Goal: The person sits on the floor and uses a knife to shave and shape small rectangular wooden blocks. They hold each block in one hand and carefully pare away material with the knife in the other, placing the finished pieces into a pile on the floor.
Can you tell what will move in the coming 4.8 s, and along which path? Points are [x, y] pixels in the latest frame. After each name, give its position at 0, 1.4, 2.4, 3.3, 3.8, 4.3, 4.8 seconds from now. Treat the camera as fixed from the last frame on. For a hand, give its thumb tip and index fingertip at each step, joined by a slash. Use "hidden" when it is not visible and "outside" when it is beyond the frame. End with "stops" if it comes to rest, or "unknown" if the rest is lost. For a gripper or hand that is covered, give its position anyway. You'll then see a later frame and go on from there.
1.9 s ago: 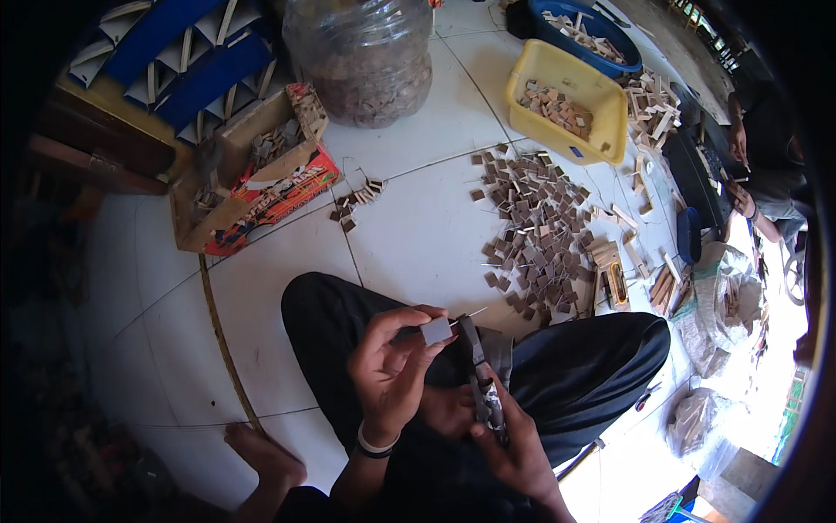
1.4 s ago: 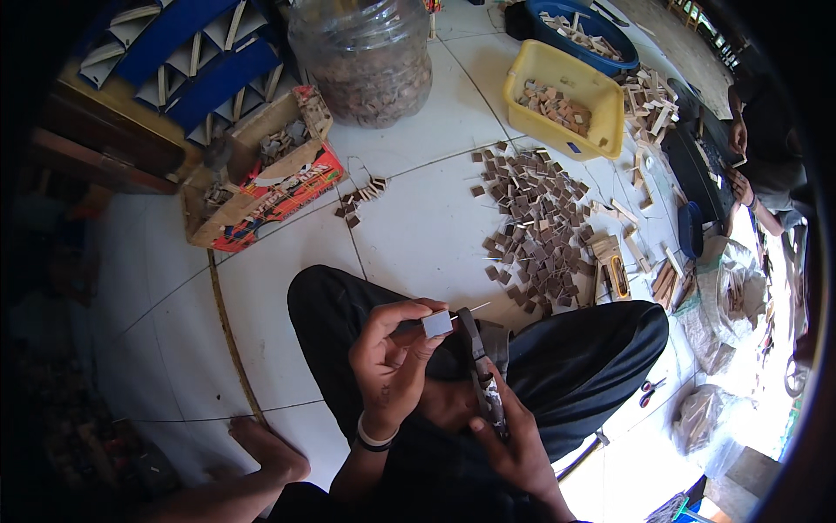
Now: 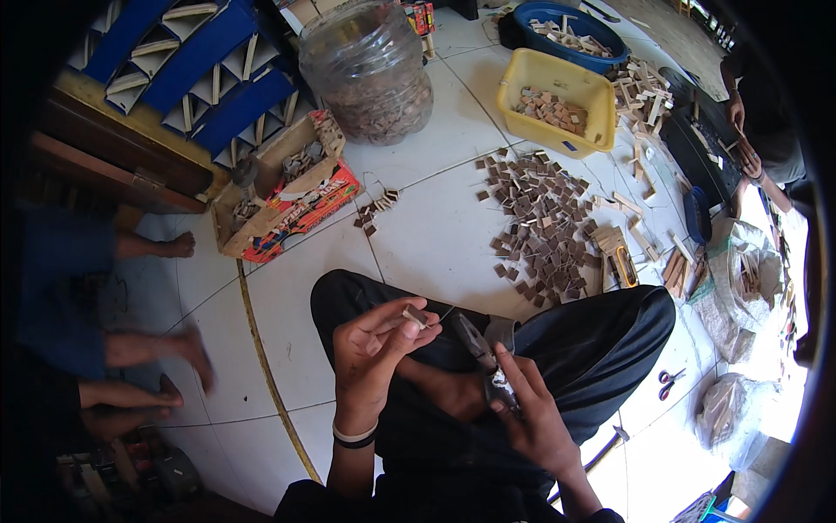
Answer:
metal pliers with wrapped handles: [491, 369] [485, 373] [477, 383] [502, 372] [500, 372] [498, 375] [490, 379]
small square wooden block with wire: [415, 316] [414, 323] [407, 329] [444, 314] [464, 325] [468, 330] [461, 335]
left hand: [416, 320]/[422, 300] [437, 332]/[423, 297] [437, 337]/[438, 298] [442, 325]/[443, 293] [463, 336]/[465, 307] [464, 343]/[464, 311] [457, 349]/[459, 318]
right hand: [497, 405]/[497, 345] [493, 410]/[496, 351] [482, 423]/[482, 360] [490, 423]/[501, 359] [490, 428]/[495, 363] [488, 433]/[495, 368] [479, 421]/[472, 401]

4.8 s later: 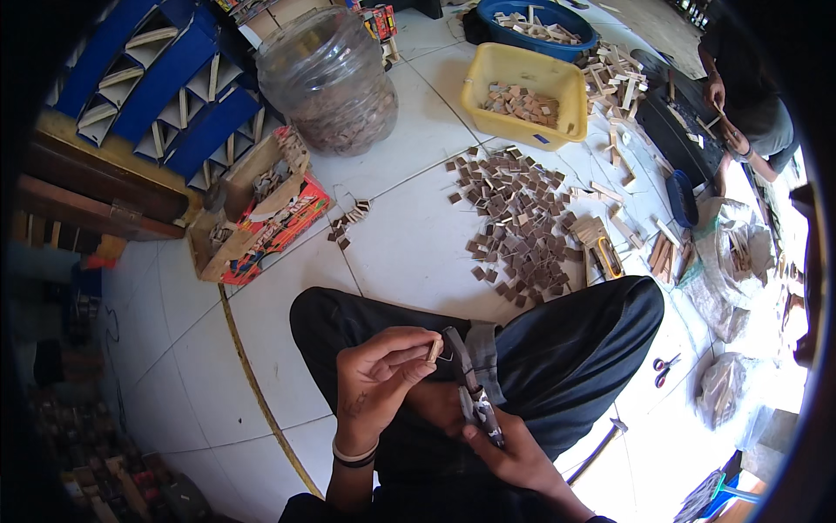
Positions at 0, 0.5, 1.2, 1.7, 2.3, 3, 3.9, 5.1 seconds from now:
metal pliers with wrapped handles: [473, 388] [476, 385] [471, 392] [508, 359] [570, 355] [536, 354] [524, 375] [495, 349]
small square wooden block with wire: [435, 349] [438, 352] [438, 362] [357, 262] hidden hidden hidden hidden
small square wooden block with wire: [478, 272] [478, 272] [478, 272] [478, 272] [478, 272] [468, 286] [466, 337] [445, 315]
left hand: [432, 363]/[431, 332] [435, 368]/[434, 332] [434, 374]/[438, 348] [353, 275]/[357, 259] [426, 272]/[424, 258] [467, 297]/[464, 278] [474, 350]/[474, 323] [457, 318]/[447, 295]
right hand: [464, 432]/[456, 412] [466, 429]/[457, 418] [444, 427]/[453, 421] [492, 390]/[500, 364] [541, 406]/[542, 358] [520, 399]/[538, 351] [507, 413]/[522, 363] [514, 400]/[510, 340]

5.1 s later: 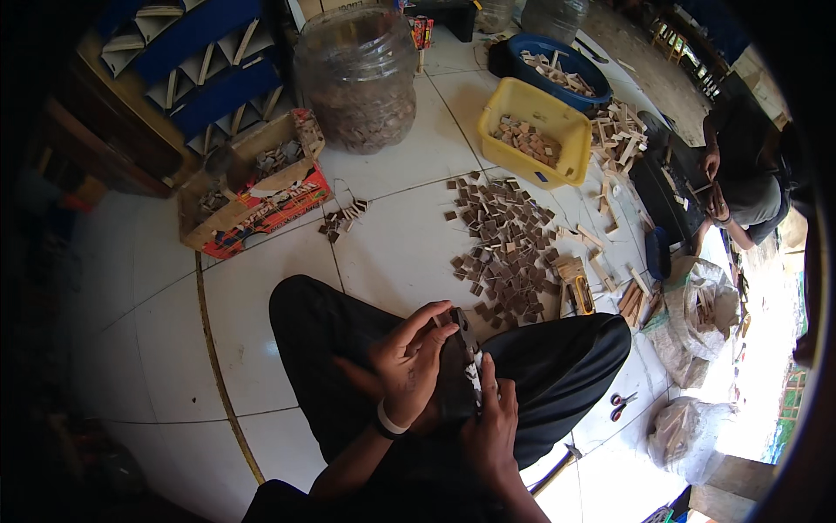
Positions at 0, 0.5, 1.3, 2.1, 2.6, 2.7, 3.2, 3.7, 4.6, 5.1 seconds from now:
metal pliers with wrapped handles: [472, 362] [471, 367] [479, 377] [470, 390] [470, 390] [469, 392] [465, 395] [461, 402] [446, 435] [464, 399]
small square wooden block with wire: [441, 320] [442, 326] [417, 324] [417, 335] [417, 336] [414, 341] [413, 344] [404, 346] [405, 361] [411, 341]
left hand: [448, 326]/[443, 302] [442, 331]/[441, 309] [417, 323]/[424, 306] [419, 339]/[423, 313] [419, 336]/[422, 318] [416, 334]/[421, 318] [443, 355]/[436, 308] [437, 362]/[437, 322] [414, 391]/[431, 357] [417, 363]/[417, 323]
right hand: [484, 413]/[489, 356] [490, 415]/[487, 362] [488, 418]/[491, 371] [480, 429]/[481, 380] [480, 431]/[481, 382] [479, 432]/[480, 382] [479, 436]/[479, 387] [473, 445]/[472, 395] [445, 483]/[441, 428] [458, 456]/[464, 403]

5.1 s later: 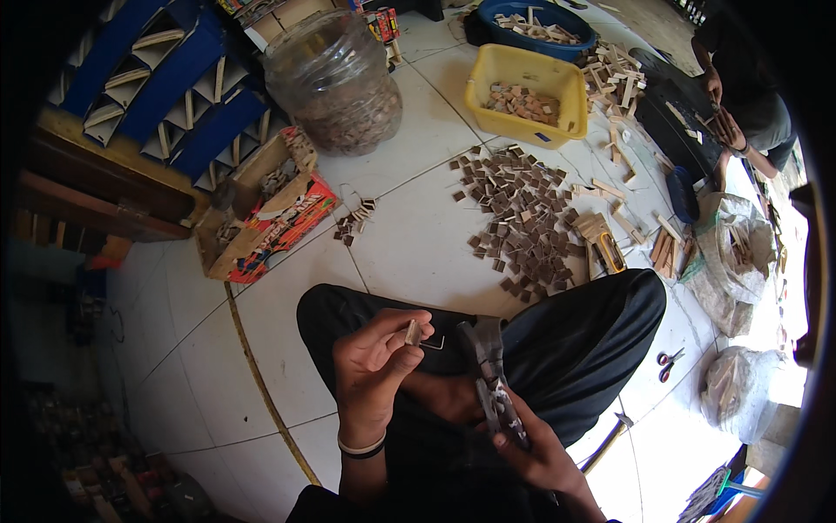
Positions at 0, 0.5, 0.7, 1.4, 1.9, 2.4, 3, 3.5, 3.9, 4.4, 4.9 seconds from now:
metal pliers with wrapped handles: [492, 382] [486, 386] [487, 384] [479, 388] [511, 341] [568, 370] [551, 360] [517, 351] [502, 378] [497, 381] [494, 385]
small square wooden block with wire: [413, 333] [440, 343] [442, 343] [438, 358] [381, 279] hidden hidden hidden hidden hidden hidden
small square wooden block with wire: hidden hidden hidden hidden hidden hidden [493, 243] [462, 278] [453, 331] [454, 342] [451, 347]
left hand: [426, 354]/[422, 314] [449, 361]/[444, 322] [452, 361]/[447, 322] [445, 367]/[445, 342] [379, 283]/[381, 267] [349, 265]/[346, 255] [492, 263]/[498, 247] [459, 291]/[457, 264] [455, 344]/[439, 311] [457, 349]/[439, 323] [459, 353]/[437, 328]
right hand: [492, 441]/[494, 387] [483, 451]/[482, 390] [483, 449]/[484, 389] [467, 430]/[474, 407] [500, 392]/[500, 361] [527, 411]/[531, 352] [532, 390]/[545, 354] [507, 388]/[524, 333] [491, 415]/[504, 359] [485, 425]/[502, 367] [483, 428]/[499, 369]

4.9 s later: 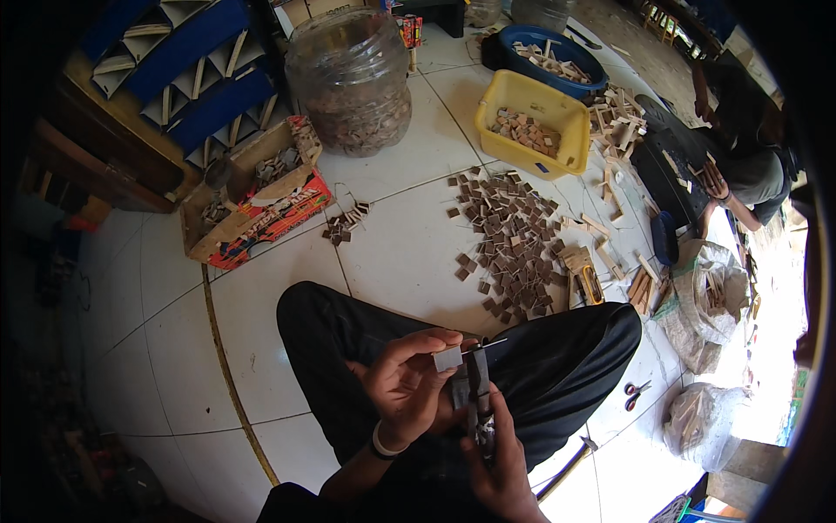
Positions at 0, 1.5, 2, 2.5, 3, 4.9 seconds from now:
metal pliers with wrapped handles: [479, 399] [511, 376] [485, 390] stops
small square wooden block with wire: [447, 358] [428, 322] [425, 343] [436, 358] [434, 360] [431, 352]
left hand: [452, 365]/[435, 338] [429, 330]/[420, 297] [429, 350]/[426, 320] [439, 368]/[434, 335] [437, 370]/[430, 335] [429, 354]/[430, 319]
right hand: [464, 440]/[486, 384] [502, 402]/[518, 351] [486, 420]/[487, 372] [489, 425]/[488, 376] [489, 426]/[487, 381] [499, 429]/[488, 379]

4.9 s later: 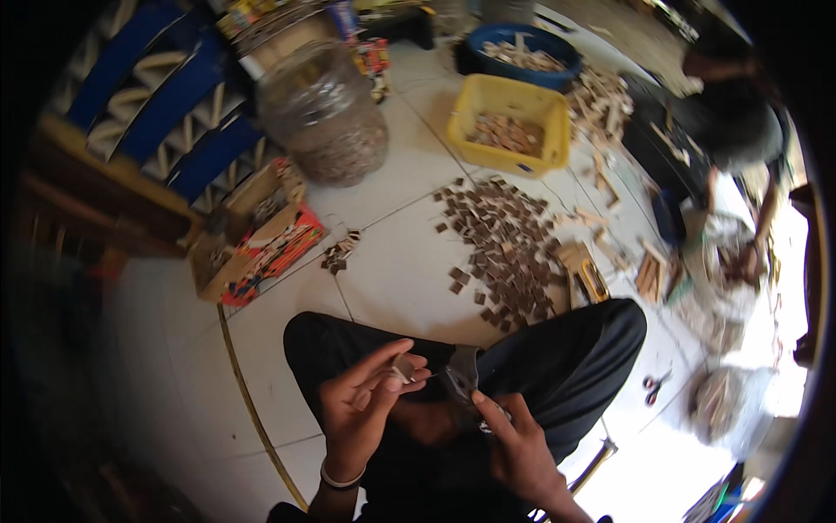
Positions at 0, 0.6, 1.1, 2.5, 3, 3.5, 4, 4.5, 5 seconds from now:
metal pliers with wrapped handles: [478, 403] [494, 401] [480, 411] [489, 411] [491, 411] [503, 416] [520, 437] [512, 405] [566, 386]
small square wooden block with wire: [404, 370] [413, 372] [402, 372] [436, 376] [447, 375] [455, 390] [471, 430] [439, 398] hidden
left hand: [399, 373]/[402, 339] [409, 376]/[419, 350] [419, 381]/[414, 343] [439, 395]/[442, 364] [445, 392]/[449, 362] [454, 406]/[458, 377] [468, 439]/[478, 418] [443, 411]/[443, 382] [392, 297]/[377, 286]
right hand: [495, 440]/[470, 393] [500, 427]/[489, 383] [482, 432]/[472, 391] [475, 455]/[498, 388] [478, 454]/[494, 392] [481, 443]/[482, 427] [481, 459]/[486, 450] [506, 430]/[522, 425] [547, 415]/[552, 388]

